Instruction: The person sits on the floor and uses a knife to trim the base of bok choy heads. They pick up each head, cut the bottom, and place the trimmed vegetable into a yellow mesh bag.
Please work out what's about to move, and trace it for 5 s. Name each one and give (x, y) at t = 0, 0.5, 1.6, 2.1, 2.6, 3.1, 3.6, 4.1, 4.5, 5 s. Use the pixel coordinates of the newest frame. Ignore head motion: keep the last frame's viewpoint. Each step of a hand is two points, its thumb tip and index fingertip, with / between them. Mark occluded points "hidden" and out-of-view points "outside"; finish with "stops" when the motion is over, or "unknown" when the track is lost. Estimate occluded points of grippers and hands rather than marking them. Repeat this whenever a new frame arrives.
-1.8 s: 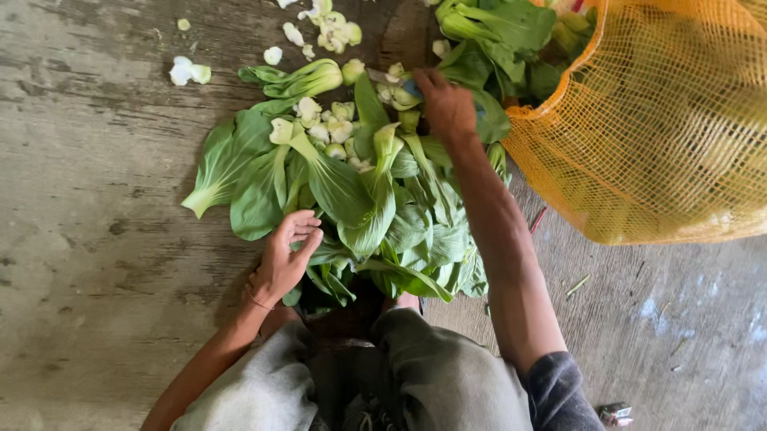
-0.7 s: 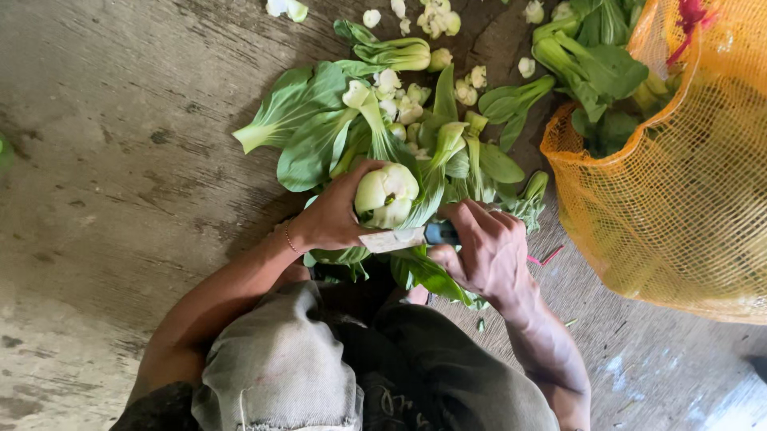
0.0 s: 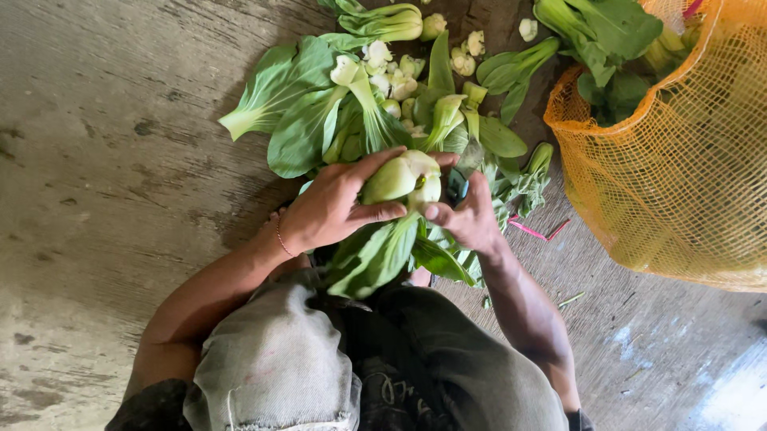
small knife with blue-black handle: (464, 171) (453, 182) (400, 203) (369, 219) (374, 226) (422, 165) (427, 174) (444, 149) (452, 135) (461, 128)
bok choy head: (398, 198) (411, 232) (365, 191) (361, 197) (353, 218) (352, 240) (344, 205) (322, 180) outside hidden
loose bok choy leaf: hidden (349, 134) (295, 153) stops
left hand: (407, 218)/(404, 148) (340, 147)/(363, 145) (390, 227)/(372, 156) (383, 238)/(372, 173) (367, 258)/(369, 194) (361, 282)/(368, 219) (342, 161)/(362, 163) (310, 172)/(328, 168) outside (180, 93)/(186, 76)
right hand: (422, 212)/(420, 165) (439, 227)/(411, 185) (417, 210)/(436, 189) (381, 231)/(416, 191) (379, 233)/(409, 196) (434, 173)/(448, 164) (436, 172)/(415, 179) (456, 140)/(427, 149) (464, 134)/(434, 141) (463, 138)/(469, 132)

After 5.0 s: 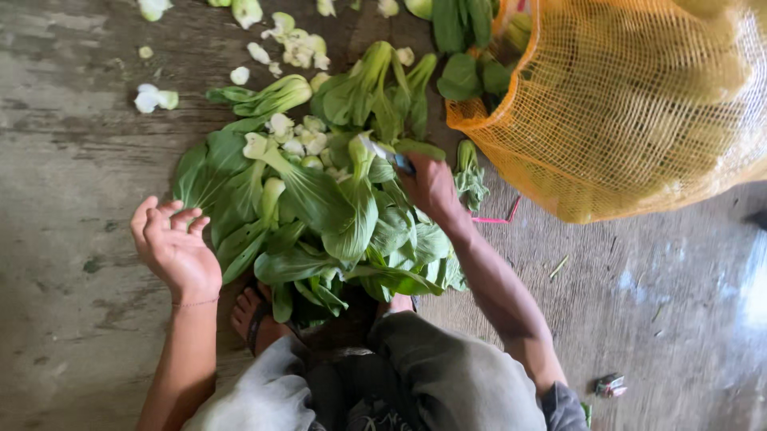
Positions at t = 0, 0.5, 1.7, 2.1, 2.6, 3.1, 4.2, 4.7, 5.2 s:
small knife with blue-black handle: (393, 158) (429, 68) (449, 76) (391, 197) (384, 188) (393, 197) (376, 235) (399, 196) (392, 221)
small bok choy head: (360, 84) (360, 84) (400, 85) (350, 183) (319, 187) (323, 218) (331, 257) (319, 267) (339, 247)
small bok choy head: hidden hidden (432, 84) (376, 200) (338, 213) (354, 202) (350, 225) (342, 239) (365, 230)
left hand: (150, 216)/(151, 200) (236, 222)/(231, 212) (291, 215)/(279, 199) (364, 227)/(332, 172) (351, 231)/(308, 181) (359, 231)/(336, 204) (346, 239)/(331, 221) (338, 243)/(321, 234) (362, 250)/(345, 229)
right hand: (398, 165)/(402, 159) (416, 65)/(443, 64) (408, 93)/(433, 66) (350, 216)/(378, 168) (351, 233)/(361, 205) (357, 225)/(370, 210) (381, 240)/(390, 224) (412, 204)/(416, 211) (365, 247)/(366, 221)

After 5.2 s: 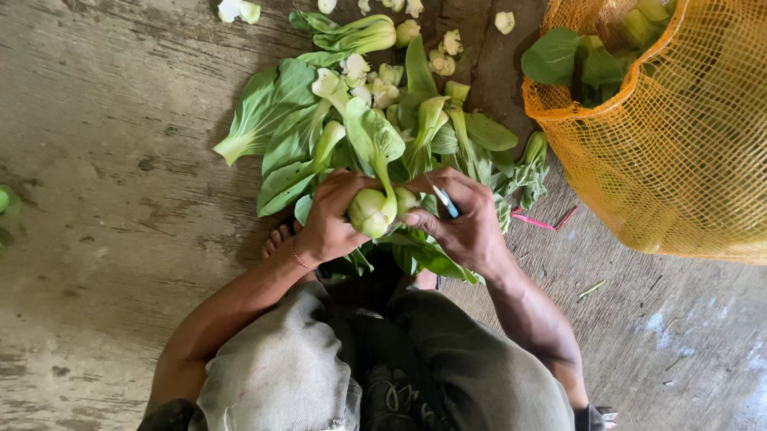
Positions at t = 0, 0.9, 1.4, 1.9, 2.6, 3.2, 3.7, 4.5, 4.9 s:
small knife with blue-black handle: (442, 198) (518, 102) (433, 133) (417, 187) (425, 167) (388, 215) (384, 228) (434, 195) (422, 201)
small bok choy head: (372, 211) (356, 142) (365, 161) (384, 191) (375, 196) (365, 196) (364, 212) (373, 216) (387, 205)
small bok choy head: (406, 200) (492, 150) hidden hidden hidden hidden hidden hidden hidden
left hand: (395, 221)/(384, 192) (384, 164)/(359, 123) (384, 188)/(371, 143) (398, 222)/(381, 170) (381, 202)/(388, 174) (371, 214)/(380, 196) (366, 233)/(376, 212) (375, 246)/(392, 213) (381, 213)/(381, 193)
right hand: (402, 220)/(411, 190) (500, 133)/(544, 131) (374, 161)/(365, 108) (388, 228)/(407, 146) (399, 189)/(402, 168) (389, 223)/(408, 202) (392, 234)/(415, 209) (425, 210)/(424, 188) (389, 231)/(391, 192)

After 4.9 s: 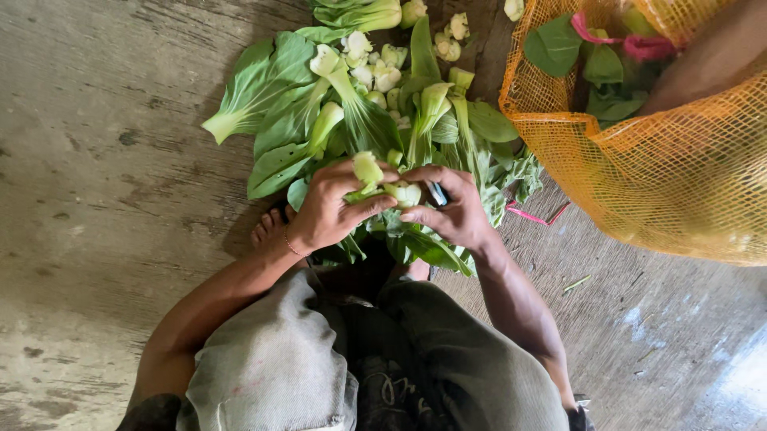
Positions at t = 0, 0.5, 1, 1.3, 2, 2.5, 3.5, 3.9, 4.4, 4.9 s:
small knife with blue-black handle: (436, 192) (489, 189) (495, 146) (457, 131) (451, 131) (583, 133) (597, 186) (646, 194) (493, 187) (469, 140)
small bok choy head: (401, 194) (426, 174) (432, 188) (257, 130) hidden hidden hidden hidden hidden hidden
large bok choy head: hidden hidden hidden hidden (548, 109) (548, 109) (526, 107) (552, 100) (431, 175) (400, 191)
yellow mesh bag: (650, 144) (650, 144) (650, 144) (650, 144) (650, 144) outside outside outside outside outside
left hand: (396, 202)/(396, 181) (382, 181)/(367, 171) (417, 232)/(441, 194) (243, 116)/(265, 113) (247, 120)/(240, 108) (403, 150)/(399, 130) (529, 143)/(506, 96) (546, 160)/(575, 39) (443, 228)/(440, 126) (384, 163)/(431, 144)
right hand: (401, 220)/(405, 181) (446, 207)/(457, 167) (462, 164)/(457, 145) (440, 153)/(441, 126) (451, 151)/(459, 133) (564, 150)/(588, 140) (578, 171)/(591, 162) (599, 181)/(619, 165) (451, 224)/(470, 144) (458, 172)/(432, 152)

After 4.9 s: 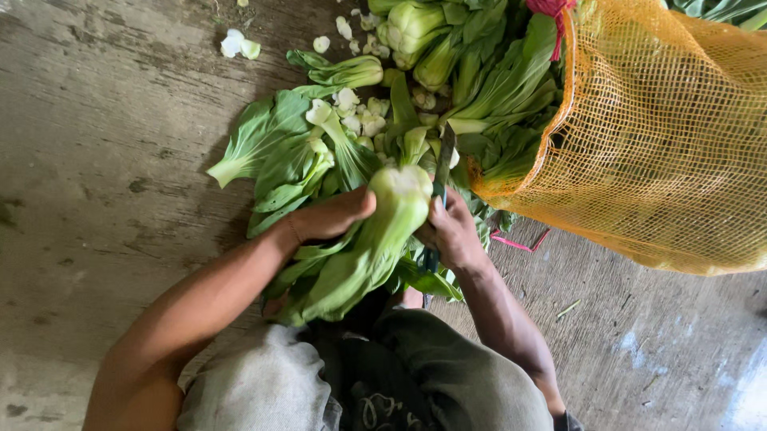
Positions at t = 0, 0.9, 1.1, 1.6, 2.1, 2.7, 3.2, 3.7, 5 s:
small knife with blue-black handle: (442, 174) (450, 216) (515, 182) (417, 218) (405, 226) (398, 233) (416, 222) (447, 213) (435, 207)
large bok choy head: (386, 221) (389, 201) (370, 194) (382, 184) (392, 193) (384, 205) (380, 217) (372, 226) hidden
left hand: (369, 195)/(411, 180) (393, 249)/(398, 168) (376, 221)/(388, 168) (390, 233)/(383, 154) (394, 241)/(398, 161) (387, 249)/(386, 171) (390, 255)/(378, 183) (387, 261)/(378, 190) outside
right hand: (434, 201)/(412, 187) (450, 227)/(443, 200) (478, 193)/(473, 173) (435, 231)/(451, 213) (420, 243)/(439, 221) (418, 244)/(435, 222) (422, 237)/(441, 218) (460, 225)/(471, 217) (444, 184)/(433, 190)

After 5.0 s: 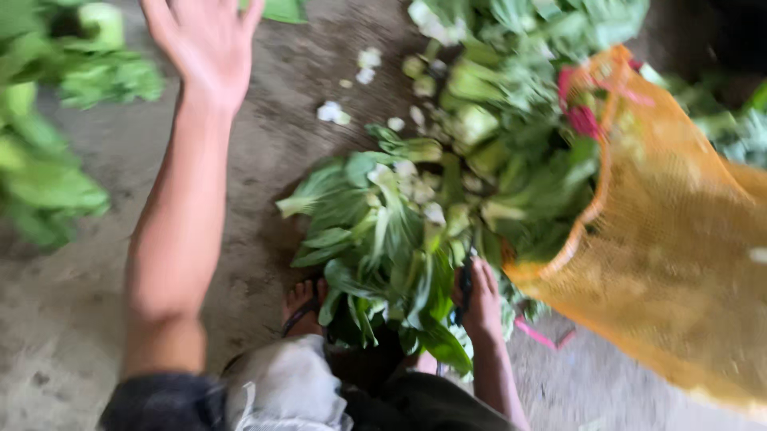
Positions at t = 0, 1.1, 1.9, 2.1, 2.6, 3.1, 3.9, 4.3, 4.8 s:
small knife with blue-black handle: (465, 281) (387, 292) (500, 207) (504, 203) (486, 239) (460, 289) (444, 278) (434, 292) (414, 298)
small leafy bok choy stalk: hidden (385, 313) (405, 252) (405, 252) hidden hidden hidden hidden hidden
large bok choy head: hidden (540, 210) (510, 221) (514, 216) (477, 234) (427, 231) (424, 244) (422, 257) (408, 262)
left hand: outside (368, 179)/(371, 180) (377, 202)/(378, 202) (382, 205)/(383, 203) (454, 296)/(443, 203) (412, 263)/(417, 193) (415, 296)/(427, 218) (419, 306)/(425, 230) (402, 308)/(408, 235)
right hand: (478, 262)/(467, 265) (401, 337)/(408, 296) (519, 216)/(511, 200) (532, 212)/(522, 198) (457, 281)/(479, 231) (418, 300)/(441, 257) (446, 294)/(473, 277) (441, 308)/(462, 293) (425, 314)/(443, 299)

